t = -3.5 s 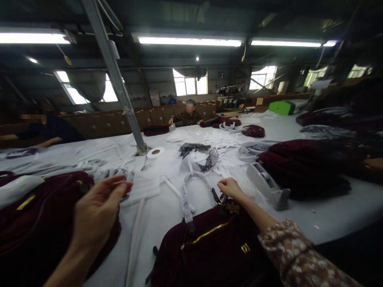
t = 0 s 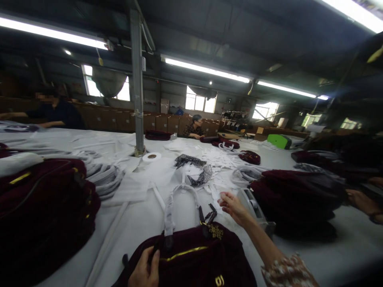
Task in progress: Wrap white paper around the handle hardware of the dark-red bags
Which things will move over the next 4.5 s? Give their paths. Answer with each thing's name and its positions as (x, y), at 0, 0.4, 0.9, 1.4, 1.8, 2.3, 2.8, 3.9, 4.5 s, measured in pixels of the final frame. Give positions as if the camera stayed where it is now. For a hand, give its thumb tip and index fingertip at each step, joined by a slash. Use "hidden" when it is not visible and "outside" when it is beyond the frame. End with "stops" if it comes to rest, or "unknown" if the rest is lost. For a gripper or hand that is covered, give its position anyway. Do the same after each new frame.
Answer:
dark-red handbag with gold zipper: hidden (192, 266) (192, 278) (194, 272) (194, 271) (194, 271) (195, 269) (195, 273) (194, 274)
small white paper strip: (216, 195) (211, 218) (170, 262) (175, 245) (173, 240) (170, 237) (165, 241) (150, 251) (150, 250)
right hand: (222, 196)/(221, 196) (208, 220)/(210, 221) (171, 273)/(169, 275) (174, 244)/(176, 246) (174, 236)/(175, 240) (173, 232)/(175, 237) (167, 237)/(168, 241) (156, 249)/(150, 250) (155, 256)/(154, 256)

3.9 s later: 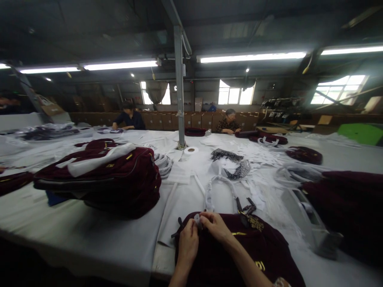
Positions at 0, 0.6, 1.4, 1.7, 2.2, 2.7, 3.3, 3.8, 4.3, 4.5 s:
small white paper strip: (197, 218) (197, 218) (200, 218) (201, 218) (202, 217) (203, 218) stops
left hand: (195, 223)/(200, 228) (194, 221)/(197, 218) (202, 220)/(201, 215) (203, 221)/(203, 224) (204, 222)/(203, 221) (203, 223)/(204, 226) stops
right hand: (202, 218)/(197, 218) (201, 223)/(200, 223) (201, 224)/(200, 224) (203, 223)/(201, 223) (204, 222)/(202, 220) (205, 222)/(203, 222) (207, 221)/(205, 223) stops

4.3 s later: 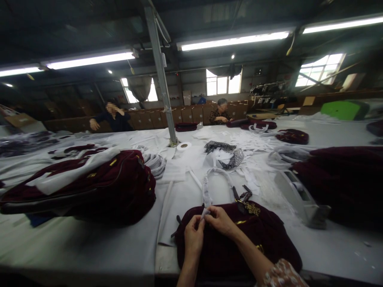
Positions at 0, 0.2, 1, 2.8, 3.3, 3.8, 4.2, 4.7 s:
piece of clear tape: hidden hidden hidden (315, 199) (325, 206) (330, 230) (217, 227) (204, 221)
left hand: (204, 219)/(206, 220) (203, 218)/(204, 219) (205, 227)/(211, 226) unknown
right hand: (206, 217)/(204, 218) (206, 217)/(203, 218) (206, 215)/(206, 221) (319, 198)/(316, 204) (329, 208)/(326, 210) (332, 226)/(331, 232) (223, 223)/(222, 227) (206, 220)/(207, 226)

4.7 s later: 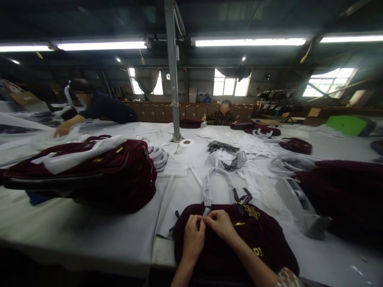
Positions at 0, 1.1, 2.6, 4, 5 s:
dark-red handbag with gold zipper: (232, 241) (233, 240) (234, 241) (238, 243) (228, 231)
left hand: (202, 219)/(205, 223) (201, 221)/(205, 222) (204, 219)/(202, 213) (211, 217)/(213, 217) unknown
right hand: (206, 217)/(207, 223) (210, 220)/(205, 220) (207, 218)/(205, 219) (208, 213)/(206, 216) (241, 190)/(238, 191)

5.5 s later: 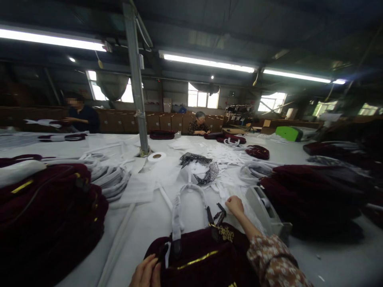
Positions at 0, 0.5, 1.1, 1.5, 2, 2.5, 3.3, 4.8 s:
dark-red handbag with gold zipper: (201, 269) (202, 268) (203, 268) (203, 276) (206, 285) (203, 285) stops
small white paper strip: hidden (232, 198) (237, 194) (233, 192) (170, 242) (162, 243) (151, 255) (146, 262)
right hand: (228, 204)/(227, 203) (233, 196)/(234, 199) (238, 192)/(237, 193) (235, 192)/(234, 189) (170, 235)/(176, 240) (162, 235)/(166, 240) (150, 258)/(149, 256) (143, 265)/(142, 264)

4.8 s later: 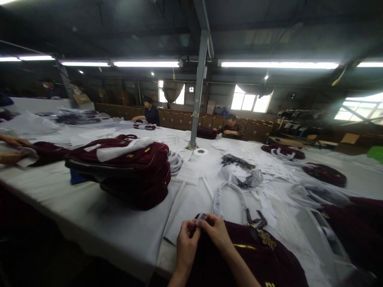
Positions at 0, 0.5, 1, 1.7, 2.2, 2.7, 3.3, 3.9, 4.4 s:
left hand: (199, 226)/(197, 224) (196, 224)/(197, 224) (198, 222)/(198, 222) (198, 222)/(199, 224) (201, 223)/(202, 219) (203, 225)/(204, 227) (203, 225)/(203, 228) (204, 238)/(209, 226) (204, 228)/(204, 231)
right hand: (200, 220)/(198, 220) (202, 221)/(199, 217) (201, 221)/(198, 221) (202, 223)/(199, 220) (203, 222)/(201, 223) (203, 224)/(201, 228) (206, 225)/(203, 225) stops

